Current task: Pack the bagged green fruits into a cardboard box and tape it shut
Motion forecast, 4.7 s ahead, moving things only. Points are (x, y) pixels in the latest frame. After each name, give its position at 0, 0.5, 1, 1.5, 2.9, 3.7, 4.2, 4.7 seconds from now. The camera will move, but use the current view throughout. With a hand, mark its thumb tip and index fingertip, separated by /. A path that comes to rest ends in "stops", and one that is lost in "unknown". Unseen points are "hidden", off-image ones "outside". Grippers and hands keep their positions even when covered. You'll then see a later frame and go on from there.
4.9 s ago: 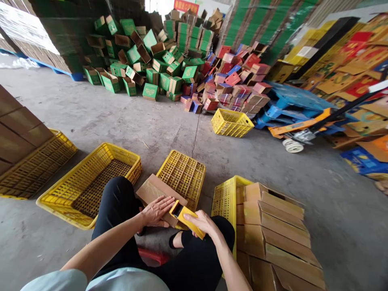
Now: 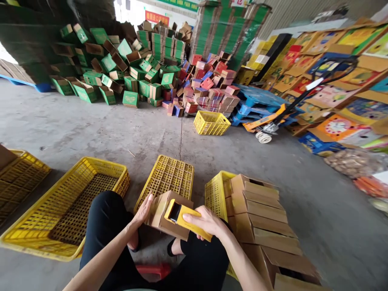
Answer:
small brown cardboard box: hidden (172, 216) (169, 213) (167, 211) (163, 207) (165, 206) stops
yellow tape dispenser: (187, 219) (190, 221) (188, 221) (183, 218) (196, 221) (199, 224) (200, 230) (202, 234)
right hand: (184, 216)/(193, 223) (185, 216)/(193, 227) (184, 217)/(192, 227) (180, 215)/(187, 223) (193, 215)/(200, 223) (195, 218)/(201, 226) (198, 224)/(203, 234) (199, 228)/(205, 236)

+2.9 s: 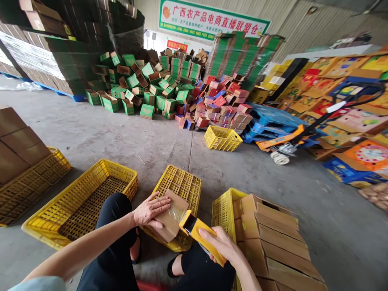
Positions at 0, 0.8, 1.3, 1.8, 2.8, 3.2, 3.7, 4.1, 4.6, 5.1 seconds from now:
small brown cardboard box: (169, 216) (172, 215) (172, 216) (173, 217) (170, 216) (161, 219) (170, 227) stops
yellow tape dispenser: (202, 235) (204, 239) (205, 245) (207, 250) (198, 247) (184, 242) (181, 221) (167, 225) (166, 223) (172, 229)
left hand: (162, 229)/(171, 207) (178, 252)/(188, 214) (176, 250)/(187, 216) (176, 252)/(188, 218) (167, 201)/(166, 191) (155, 196)/(160, 205) (149, 201)/(161, 207) (150, 202)/(155, 201) (154, 230)/(156, 208) (156, 235)/(156, 208)
right hand: (199, 228)/(205, 239) (201, 232)/(207, 242) (204, 238)/(209, 252) (204, 242)/(211, 254) (195, 238)/(200, 251) (185, 237)/(189, 243) (178, 213)/(180, 225) (162, 219)/(167, 229) (162, 220)/(168, 229) (168, 226)/(175, 234)

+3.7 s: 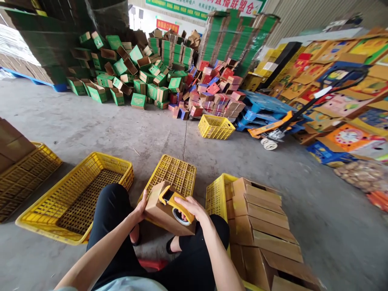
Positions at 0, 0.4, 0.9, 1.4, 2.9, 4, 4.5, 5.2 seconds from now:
yellow tape dispenser: (176, 204) (164, 209) (163, 208) (169, 212) (176, 215) (178, 217) (171, 215) (179, 218)
left hand: (146, 189)/(157, 194) (147, 189)/(151, 188) (152, 214)/(153, 195) (154, 219)/(153, 195) (161, 232)/(166, 204) (157, 230)/(163, 204) stops
right hand: (173, 197)/(177, 207) (159, 204)/(165, 213) (159, 205)/(165, 212) (165, 209)/(172, 216) (174, 211)/(179, 218) (175, 214)/(181, 220) (169, 213)/(175, 218) (178, 216)/(182, 222)

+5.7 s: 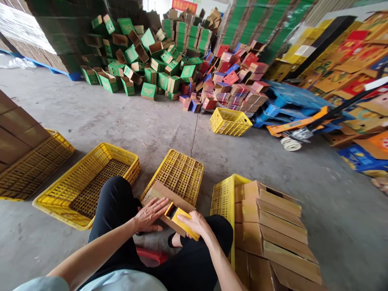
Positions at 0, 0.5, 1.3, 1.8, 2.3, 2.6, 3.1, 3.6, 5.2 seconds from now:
small brown cardboard box: (167, 205) (166, 203) (166, 204) (162, 199) (162, 198) (163, 199) (161, 198) (162, 199) (158, 189)
yellow tape dispenser: (182, 221) (180, 220) (188, 227) (186, 226) (184, 225) (187, 226) (185, 226) (191, 230) (184, 225)
left hand: (162, 231)/(169, 205) (165, 232)/(170, 203) (168, 234)/(174, 205) (164, 225)/(171, 200) (165, 228)/(172, 202) (165, 230)/(175, 205) (165, 233)/(176, 207) (168, 236)/(179, 211) (168, 221)/(177, 205)
right hand: (179, 214)/(183, 225) (176, 213)/(181, 225) (185, 218)/(190, 233) unknown

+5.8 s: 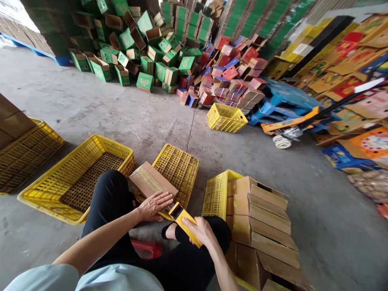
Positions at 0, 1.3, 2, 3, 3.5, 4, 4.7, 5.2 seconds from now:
yellow tape dispenser: (186, 223) (189, 225) (185, 221) (198, 236) (186, 224) (193, 231) (203, 244) (191, 230)
left hand: (164, 222)/(174, 201) (161, 222)/(174, 203) (162, 223)/(174, 202) (161, 222)/(174, 204) (162, 225)/(176, 210) stops
right hand: (185, 217)/(188, 228) (184, 216)/(189, 231) (181, 213)/(184, 225) (194, 228)/(198, 242) (182, 217)/(186, 226) unknown

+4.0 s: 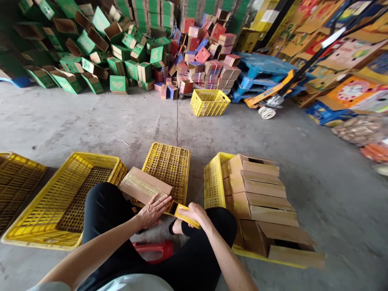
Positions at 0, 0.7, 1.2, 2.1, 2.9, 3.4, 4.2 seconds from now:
yellow tape dispenser: (192, 221) (203, 230) (191, 220) (177, 210) (182, 213) (178, 209) (178, 211)
left hand: (162, 221)/(172, 203) (160, 221)/(172, 204) (162, 222)/(171, 204) (146, 180)/(129, 169) stops

